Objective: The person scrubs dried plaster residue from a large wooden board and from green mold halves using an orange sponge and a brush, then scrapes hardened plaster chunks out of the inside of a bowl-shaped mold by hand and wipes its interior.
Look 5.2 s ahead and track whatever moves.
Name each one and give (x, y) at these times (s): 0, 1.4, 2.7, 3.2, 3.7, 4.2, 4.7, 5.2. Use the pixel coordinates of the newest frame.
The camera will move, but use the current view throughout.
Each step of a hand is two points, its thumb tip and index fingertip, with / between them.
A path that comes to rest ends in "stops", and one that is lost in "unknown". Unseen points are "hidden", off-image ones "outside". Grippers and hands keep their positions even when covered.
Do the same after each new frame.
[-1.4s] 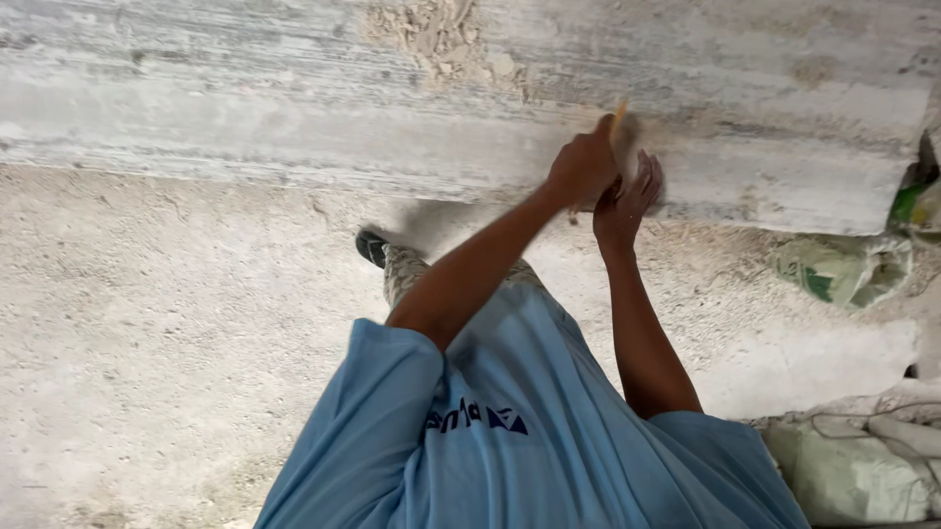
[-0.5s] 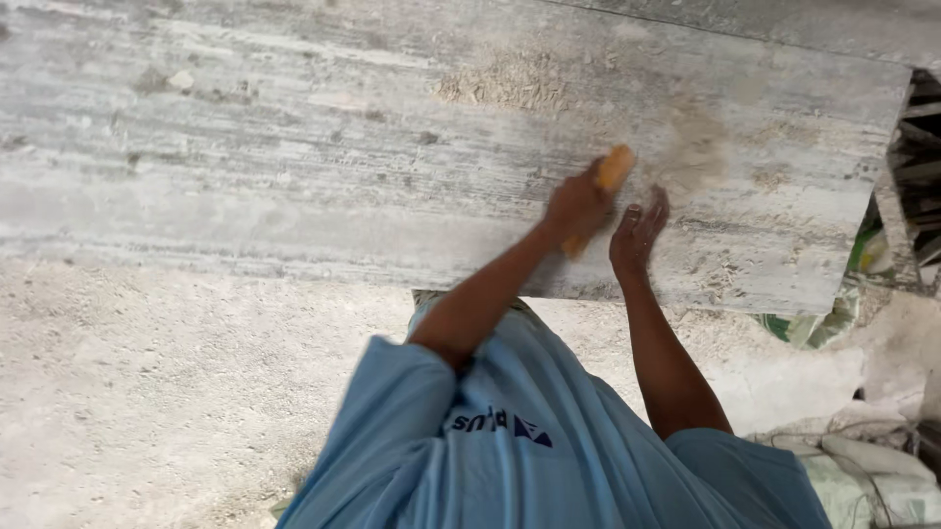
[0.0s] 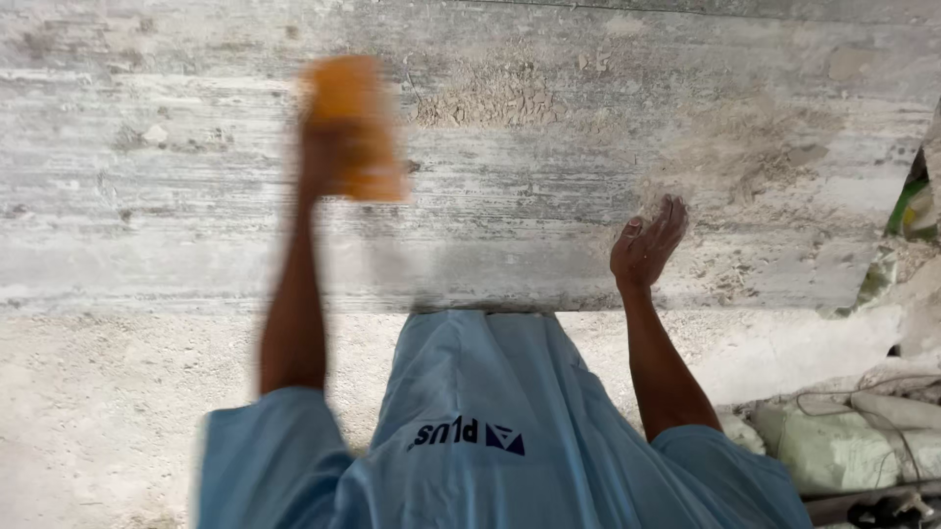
orange plastic scraper: (357, 129) (540, 76) (501, 195) (490, 230) (585, 215) (511, 245) (498, 228) (616, 266)
left hand: (352, 108)/(338, 71) (569, 57)/(548, 48) (496, 192)/(484, 179) (487, 221)/(471, 210) (588, 193)/(567, 169) (514, 238)/(506, 221) (484, 256)/(480, 244) (603, 258)/(589, 238)
right hand: (637, 208)/(670, 187) (840, 164)/(869, 139) (825, 161)/(841, 136) (822, 149)/(845, 124) (796, 237)/(819, 211) (768, 278)/(813, 262) (754, 270)/(800, 255) (818, 256)/(833, 229)

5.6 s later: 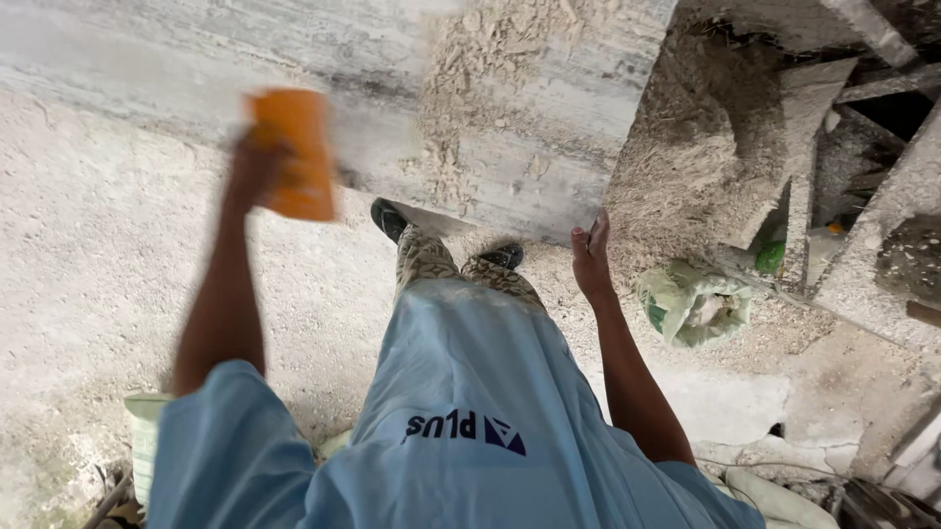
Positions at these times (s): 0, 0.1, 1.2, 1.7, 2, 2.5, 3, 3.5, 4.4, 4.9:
orange plastic scraper: (294, 154) (411, 168) (552, 148) (391, 36) (401, 62) (382, 31) (488, 52) outside outside outside
left hand: (304, 128)/(304, 111) (417, 155)/(413, 136) (552, 122)/(552, 102) (403, 19)/(391, 4) (390, 41)/(378, 17) (376, 12)/outside (480, 26)/outside outside outside outside
right hand: (575, 217)/(603, 194) (579, 213)/(598, 193) (622, 177)/(629, 165) (611, 155)/(634, 154) (619, 164)/(637, 159) (621, 164)/(639, 164) (627, 160)/(640, 162) (624, 169)/(632, 171) (617, 185)/(625, 189) (620, 175)/(627, 179)

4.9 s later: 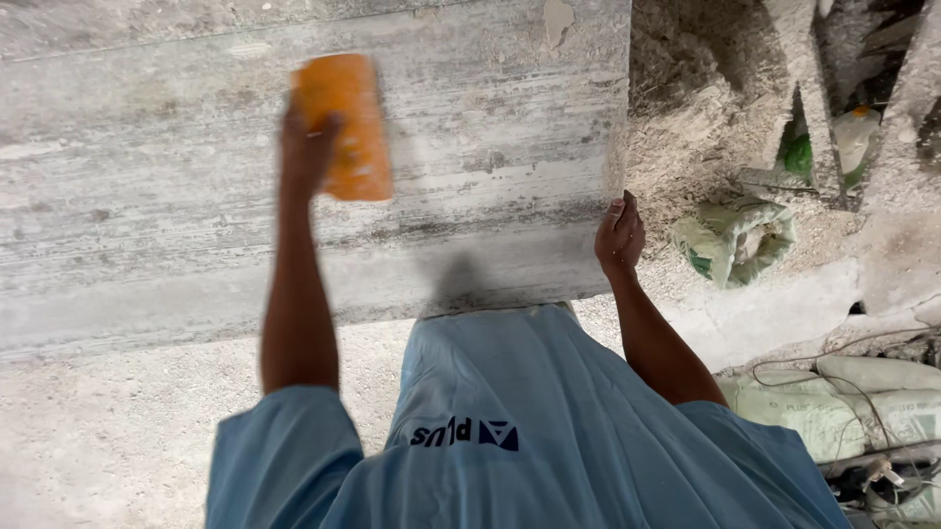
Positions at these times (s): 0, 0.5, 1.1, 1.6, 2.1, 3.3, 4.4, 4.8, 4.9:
orange plastic scraper: (346, 126) (373, 95) (359, 110) (583, 60) (643, 119) (683, 236) (264, 438) (208, 466) (182, 464)
left hand: (355, 101)/(343, 77) (370, 71)/(359, 42) (355, 82)/(347, 50) (593, 15)/outside (652, 83)/(638, 34) (670, 244)/(670, 220) (248, 464)/(246, 450) (202, 488)/(202, 479) (173, 483)/(176, 471)
right hand: (618, 193)/(625, 185) (617, 197)/(623, 189) (619, 195)/(623, 188) (620, 195)/(627, 185) (618, 195)/(626, 184) (716, 211)/(669, 213) (278, 417)/(296, 415) (217, 412)/(243, 402) (189, 402)/(210, 396)

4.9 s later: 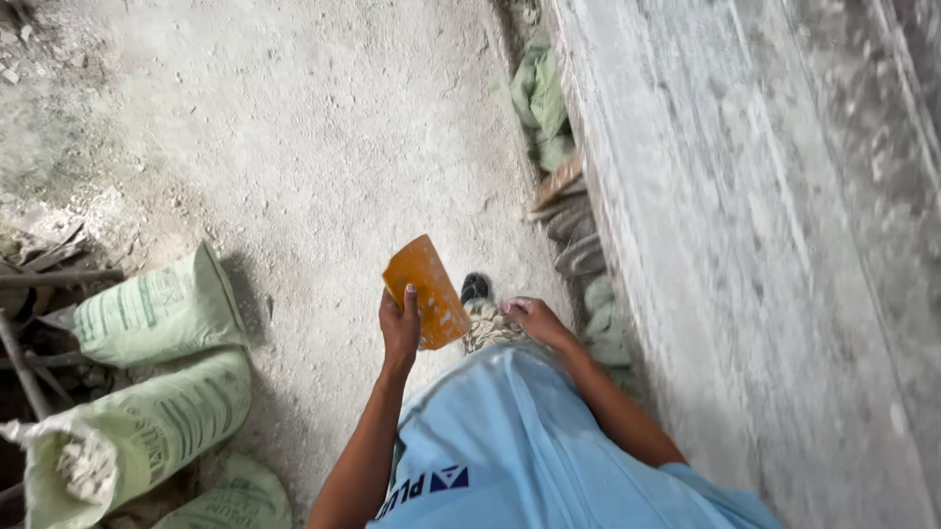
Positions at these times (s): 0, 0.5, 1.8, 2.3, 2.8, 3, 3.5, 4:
orange plastic scraper: (426, 291) (397, 167) outside outside outside outside outside outside
left hand: (409, 285)/(408, 277) (374, 161)/(376, 157) outside outside outside outside outside outside
right hand: (501, 300)/(500, 314) (497, 122)/(496, 125) outside outside outside outside outside outside

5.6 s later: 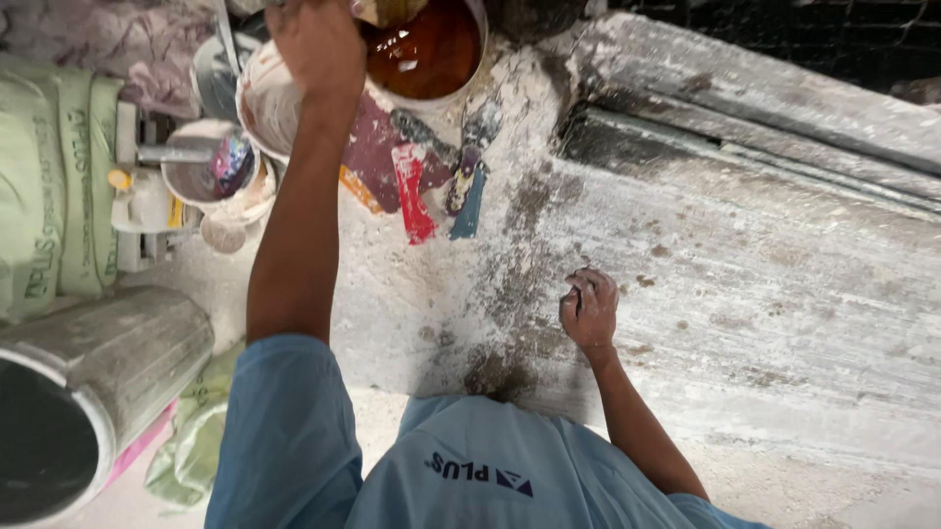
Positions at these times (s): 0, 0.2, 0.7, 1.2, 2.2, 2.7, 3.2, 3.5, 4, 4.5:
wide paintbrush with wooden handle: (385, 12) (390, 14) (451, 10) (425, 1) stops
long dark green mold: (765, 179) (765, 179) (765, 179) (765, 179) (864, 278) (753, 365) (685, 386) (685, 377) (678, 372) (716, 385)
left hand: (343, 16)/(341, 4) (341, 5)/outside outside (483, 48)/(467, 17) (581, 227)/(591, 220) (479, 355)/(476, 349) (446, 363)/(444, 361) (510, 379)/(510, 376) (494, 347)/(470, 334) (490, 349)/(466, 348)
right hand: (573, 291)/(571, 278) (574, 291)/(571, 278) (573, 290)/(570, 278) (569, 291)/(566, 277) (904, 308)/(864, 289) (843, 387)/(827, 382) (792, 432)/(779, 425) (805, 439)/(825, 452) (774, 424)/(805, 436) (768, 422)/(785, 420)

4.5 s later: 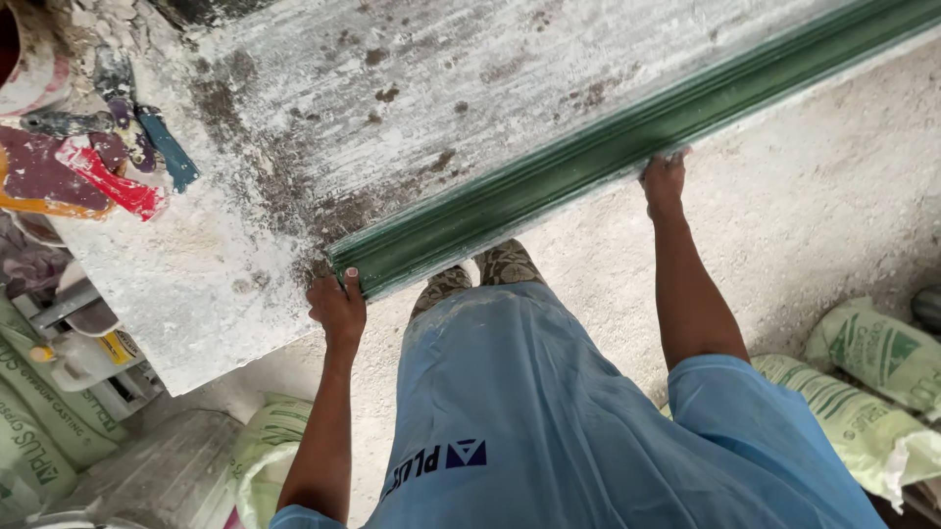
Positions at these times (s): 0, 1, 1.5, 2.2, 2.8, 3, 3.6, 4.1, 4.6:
long dark green mold: (617, 147) (635, 163) stops
long olive green mold: hidden outside (510, 21) (554, 80) (591, 47) (567, 43) (536, 60) (482, 77) (482, 77)
left hand: (353, 266)/(341, 281) outside (417, 68)/(419, 68) (443, 182)/(436, 178) (418, 138)/(397, 112) (300, 148)/(264, 151) (279, 179)/(268, 188) (208, 226)/(179, 210) (139, 294)/(86, 294)
right hand: (652, 136)/(679, 122) outside outside outside/(713, 32) (700, 28)/(710, 31) (703, 12)/(703, 27) outside/(706, 17) (297, 150)/(293, 154) (59, 245)/(77, 272)

